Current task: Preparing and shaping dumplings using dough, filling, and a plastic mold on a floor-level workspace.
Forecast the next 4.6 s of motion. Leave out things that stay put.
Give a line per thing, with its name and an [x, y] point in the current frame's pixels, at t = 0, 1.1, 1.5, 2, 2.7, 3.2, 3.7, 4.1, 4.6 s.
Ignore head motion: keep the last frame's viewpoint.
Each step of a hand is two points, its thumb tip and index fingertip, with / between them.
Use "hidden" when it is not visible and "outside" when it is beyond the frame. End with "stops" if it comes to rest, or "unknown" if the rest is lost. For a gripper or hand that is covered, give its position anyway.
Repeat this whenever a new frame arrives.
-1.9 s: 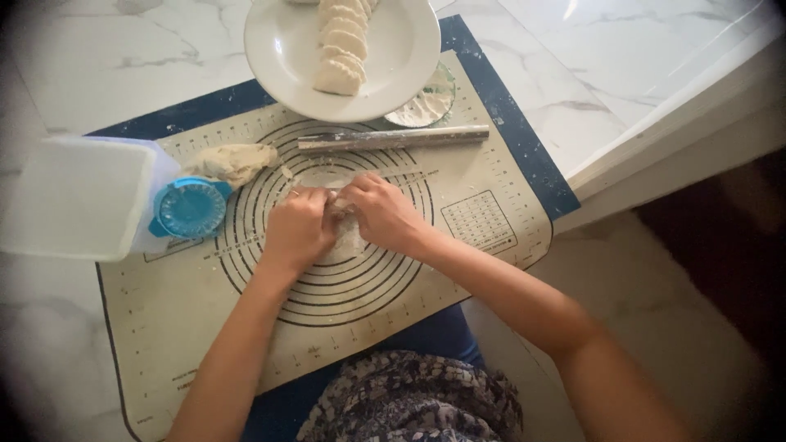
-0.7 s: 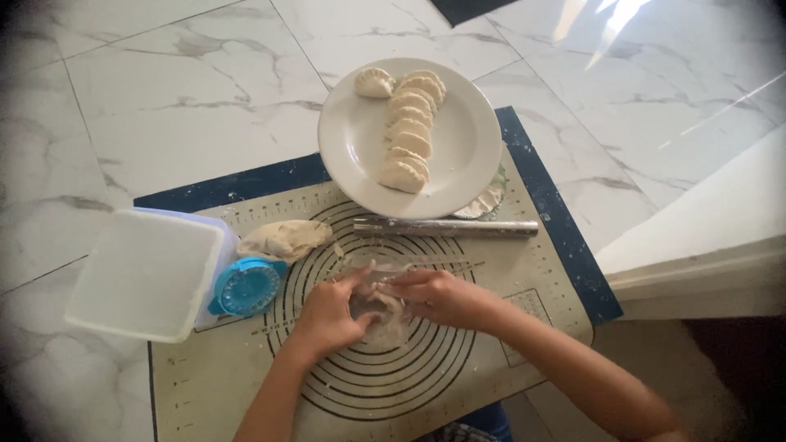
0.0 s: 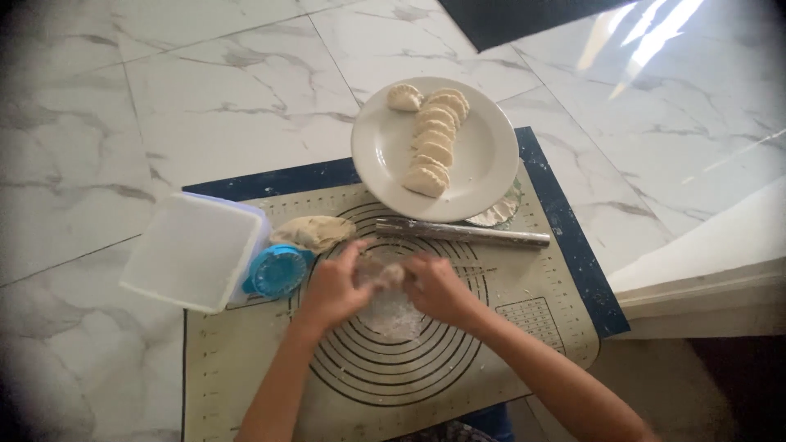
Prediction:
small piece of dough: [392, 275] [350, 290] [346, 304] [329, 383] [386, 296] [385, 292] [387, 292] [391, 295] [391, 303]
left hand: [377, 283]/[375, 244] [292, 260]/[271, 250] [290, 260]/[272, 250] [289, 266]/[269, 253] [380, 307]/[376, 279] [383, 306]/[380, 286] [376, 296]/[376, 288] [382, 302]/[380, 286] [378, 315]/[377, 261]
right hand: [401, 279]/[397, 275] [357, 289]/[349, 279] [358, 301]/[347, 295] [343, 372]/[327, 374] [397, 311]/[384, 292] [394, 303]/[392, 293] [404, 293]/[391, 284] [414, 314]/[393, 277] [400, 303]/[387, 292]

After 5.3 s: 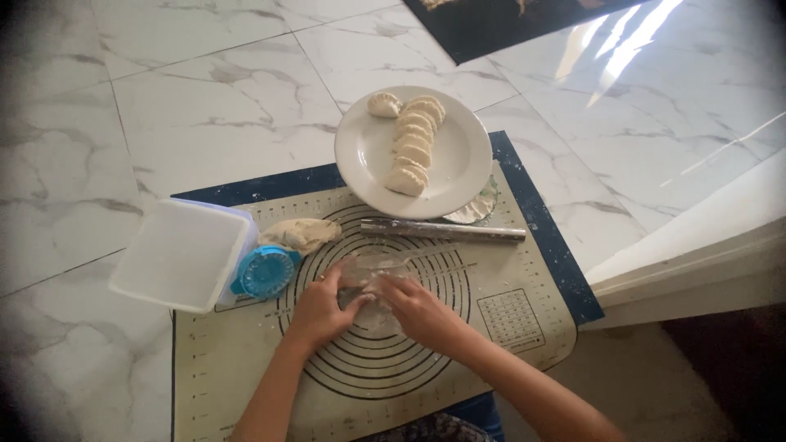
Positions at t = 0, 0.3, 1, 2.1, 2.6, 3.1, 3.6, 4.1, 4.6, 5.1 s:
left hand: [367, 303]/[356, 263] [369, 309]/[365, 289] [364, 302]/[365, 296] [372, 311]/[360, 270] [370, 301]/[356, 273] [372, 311]/[367, 283] [368, 300]/[368, 291] [365, 297]/[365, 286] [379, 313]/[365, 295] [374, 302]/[367, 295]
right hand: [387, 297]/[374, 289] [389, 305]/[377, 294] [399, 292]/[383, 282] [400, 283]/[385, 276] [390, 302]/[382, 285] [399, 302]/[382, 281] [398, 290]/[378, 286] [412, 312]/[388, 289] [386, 302]/[375, 288] [389, 296]/[377, 283]

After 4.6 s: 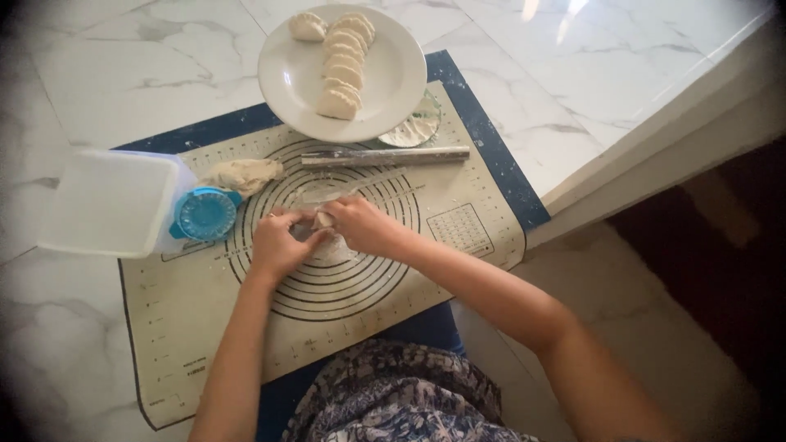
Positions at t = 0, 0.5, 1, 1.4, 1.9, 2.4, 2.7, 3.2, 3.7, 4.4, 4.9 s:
left hand: [327, 235]/[312, 220] [322, 225]/[314, 219] [320, 233]/[317, 217] [323, 232]/[317, 224] [313, 217]/[311, 215] [319, 236]/[315, 226] [314, 224]/[313, 224] [326, 228]/[316, 216] [330, 237]/[311, 196] [327, 242]/[326, 226] [323, 232]/[318, 227]
right hand: [336, 226]/[323, 213] [334, 216]/[321, 205] [339, 220]/[335, 211] [339, 218]/[323, 209] [330, 210]/[325, 206] [332, 219]/[329, 215] [339, 217]/[324, 207] [340, 220]/[330, 212] [333, 220]/[322, 211] [337, 230]/[331, 223] [338, 220]/[320, 215]

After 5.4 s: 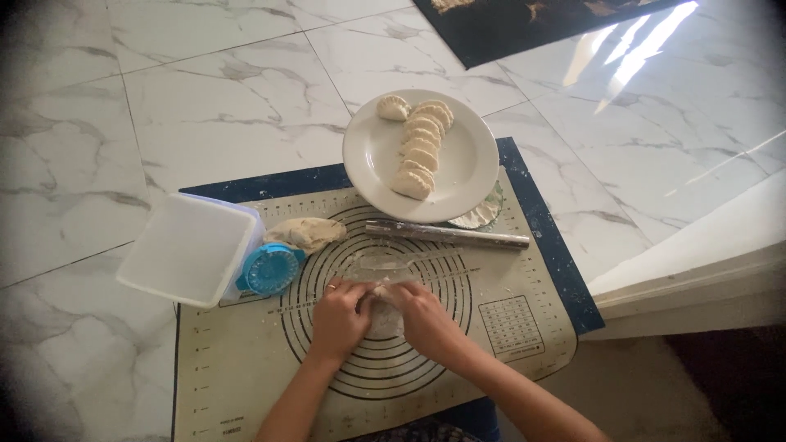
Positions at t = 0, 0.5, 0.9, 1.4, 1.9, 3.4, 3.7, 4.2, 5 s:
left hand: [371, 301]/[374, 286] [375, 311]/[372, 267] [378, 306]/[369, 271] [377, 313]/[376, 284] [372, 305]/[374, 292] [364, 295]/[362, 289] [366, 311]/[371, 273] [372, 302]/[368, 290] [374, 298]/[368, 285]
right hand: [412, 304]/[378, 284] [390, 298]/[379, 286] [390, 293]/[378, 275] [401, 307]/[381, 294] [399, 295]/[385, 286] [375, 306]/[375, 277] [380, 301]/[384, 273] [381, 292]/[383, 279] [386, 296]/[381, 279]

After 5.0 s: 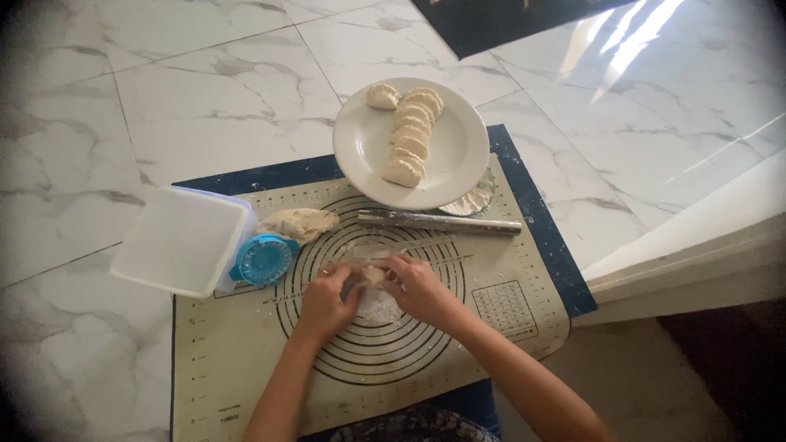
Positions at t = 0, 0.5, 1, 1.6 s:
right hand: [380, 282]/[375, 266] [370, 280]/[371, 277] [382, 291]/[375, 268] [380, 284]/[385, 281]

